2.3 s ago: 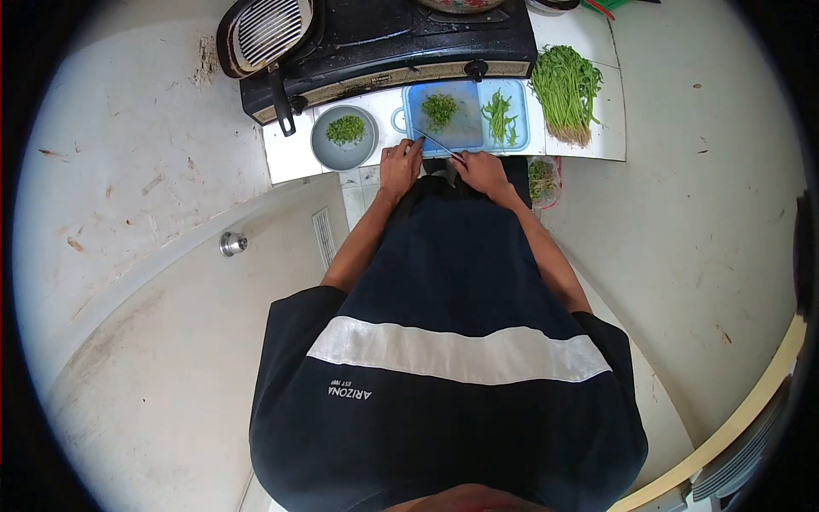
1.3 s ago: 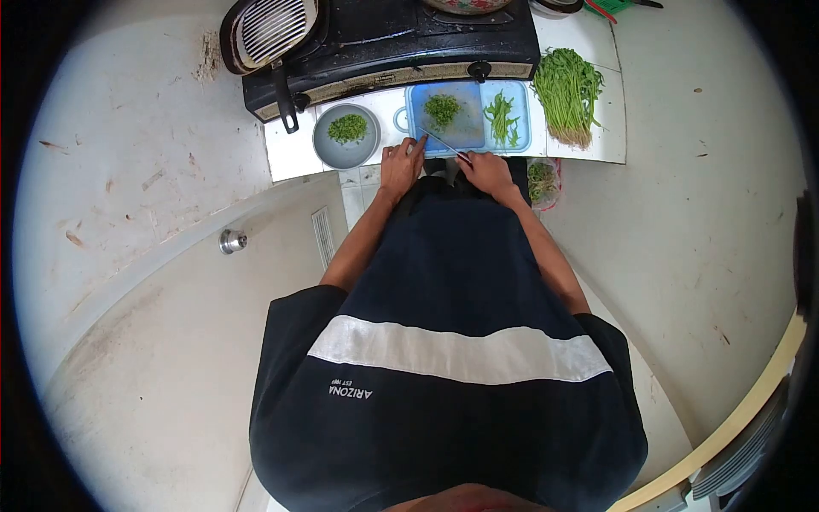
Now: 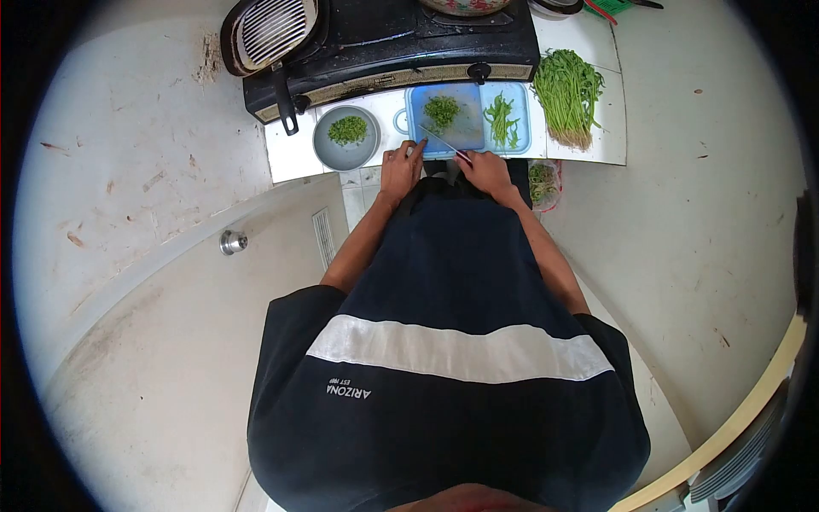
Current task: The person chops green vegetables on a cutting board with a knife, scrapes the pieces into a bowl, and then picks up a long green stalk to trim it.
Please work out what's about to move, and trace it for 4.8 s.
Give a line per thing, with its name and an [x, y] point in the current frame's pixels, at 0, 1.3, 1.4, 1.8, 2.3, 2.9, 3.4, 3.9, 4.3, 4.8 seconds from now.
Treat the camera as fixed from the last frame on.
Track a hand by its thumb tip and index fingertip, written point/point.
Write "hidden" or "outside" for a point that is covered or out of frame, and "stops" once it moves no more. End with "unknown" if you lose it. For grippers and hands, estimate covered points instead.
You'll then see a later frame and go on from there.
red-handled kitchen knife: [450, 147] [448, 151] [449, 151] [447, 148] [452, 144] [453, 135] [470, 140] [455, 145] [454, 130] [471, 138]
left hand: [419, 160]/[426, 141] [416, 164]/[425, 141] [416, 163]/[425, 141] [413, 167]/[425, 145] [412, 166]/[424, 144] [414, 151]/[418, 137] [432, 135]/[441, 110] [417, 141]/[421, 122] [415, 147]/[417, 125] [431, 131]/[434, 108]
right hand: [456, 159]/[471, 164] [453, 164]/[466, 165] [454, 162]/[467, 164] [453, 159]/[468, 162] [454, 155]/[470, 159] [457, 147]/[471, 150] [476, 153]/[485, 149] [467, 156]/[476, 149] [467, 140]/[475, 133] [481, 150]/[490, 144]

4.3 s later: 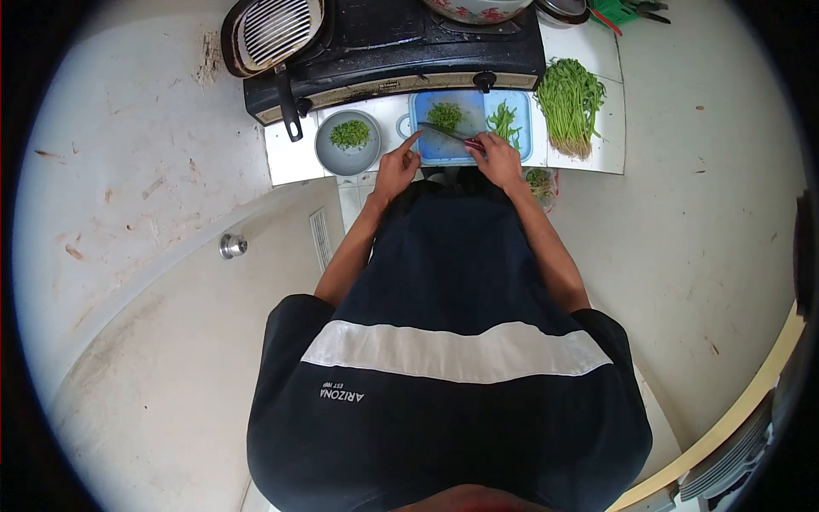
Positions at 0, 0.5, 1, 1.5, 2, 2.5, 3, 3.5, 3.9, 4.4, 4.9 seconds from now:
red-handled kitchen knife: [458, 138] [474, 147] [543, 171] [559, 173] [561, 165] [560, 159] [545, 110] [501, 105] [463, 105] [482, 127] [467, 108]
long green leafy stalk: hidden hidden hidden [519, 136] [515, 120] [520, 121] [520, 130] [482, 137] [444, 133] [438, 149] [447, 138]
left hand: [419, 155]/[421, 133] [435, 139]/[438, 116] [501, 137]/[507, 133] [506, 149]/[512, 150] [522, 134]/[525, 128] [525, 118]/[524, 117] [520, 131]/[518, 119] [487, 140]/[484, 123] [445, 141]/[445, 124] [414, 147]/[417, 131] [447, 141]/[448, 137]
right hand: [470, 149]/[478, 142] [484, 160]/[493, 154] [541, 185]/[548, 189] [556, 187]/[561, 191] [559, 178]/[562, 180] [558, 171]/[558, 174] [534, 134]/[529, 136] [492, 132]/[490, 130] [452, 133]/[452, 134] [462, 145]/[461, 147] [462, 134]/[462, 134]

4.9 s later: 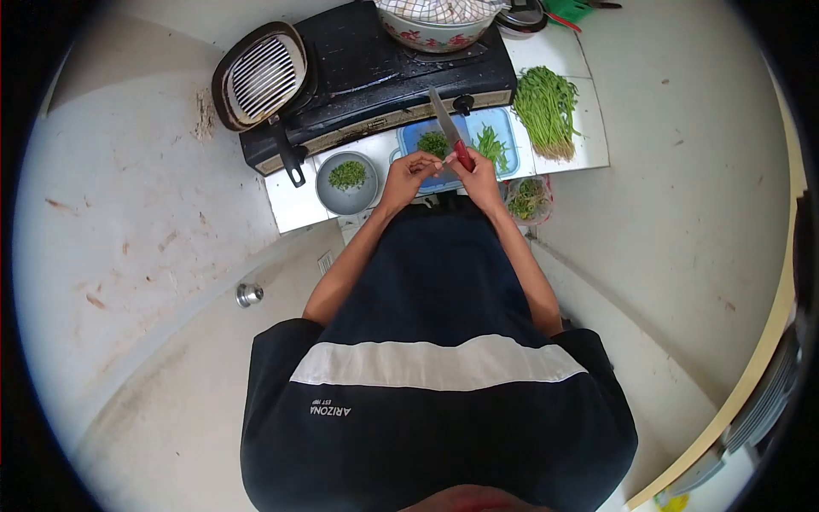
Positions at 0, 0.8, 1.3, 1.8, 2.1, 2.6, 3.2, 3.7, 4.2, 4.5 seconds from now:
red-handled kitchen knife: [452, 133] [450, 171] [449, 176] [448, 175] [447, 174] [446, 175] [450, 182] [447, 170] [450, 168] [449, 177]
long green leafy stalk: [438, 164] [418, 180] [423, 172] [424, 171] [423, 172] [423, 173] [408, 191] [419, 183] stops
left hand: [438, 167]/[439, 163] [422, 174]/[422, 170] [425, 178]/[424, 173] [424, 178]/[426, 172] [423, 179]/[426, 173] [423, 178]/[426, 172] [414, 182]/[411, 179] [420, 175]/[418, 172] stops
right hand: [451, 158]/[451, 158] [464, 183]/[470, 178] [462, 186]/[469, 178] [461, 183]/[468, 177] [461, 182]/[468, 175] [461, 184]/[464, 178] [465, 192]/[471, 183] [461, 181]/[467, 173] [462, 180]/[468, 172] [461, 187]/[466, 177]

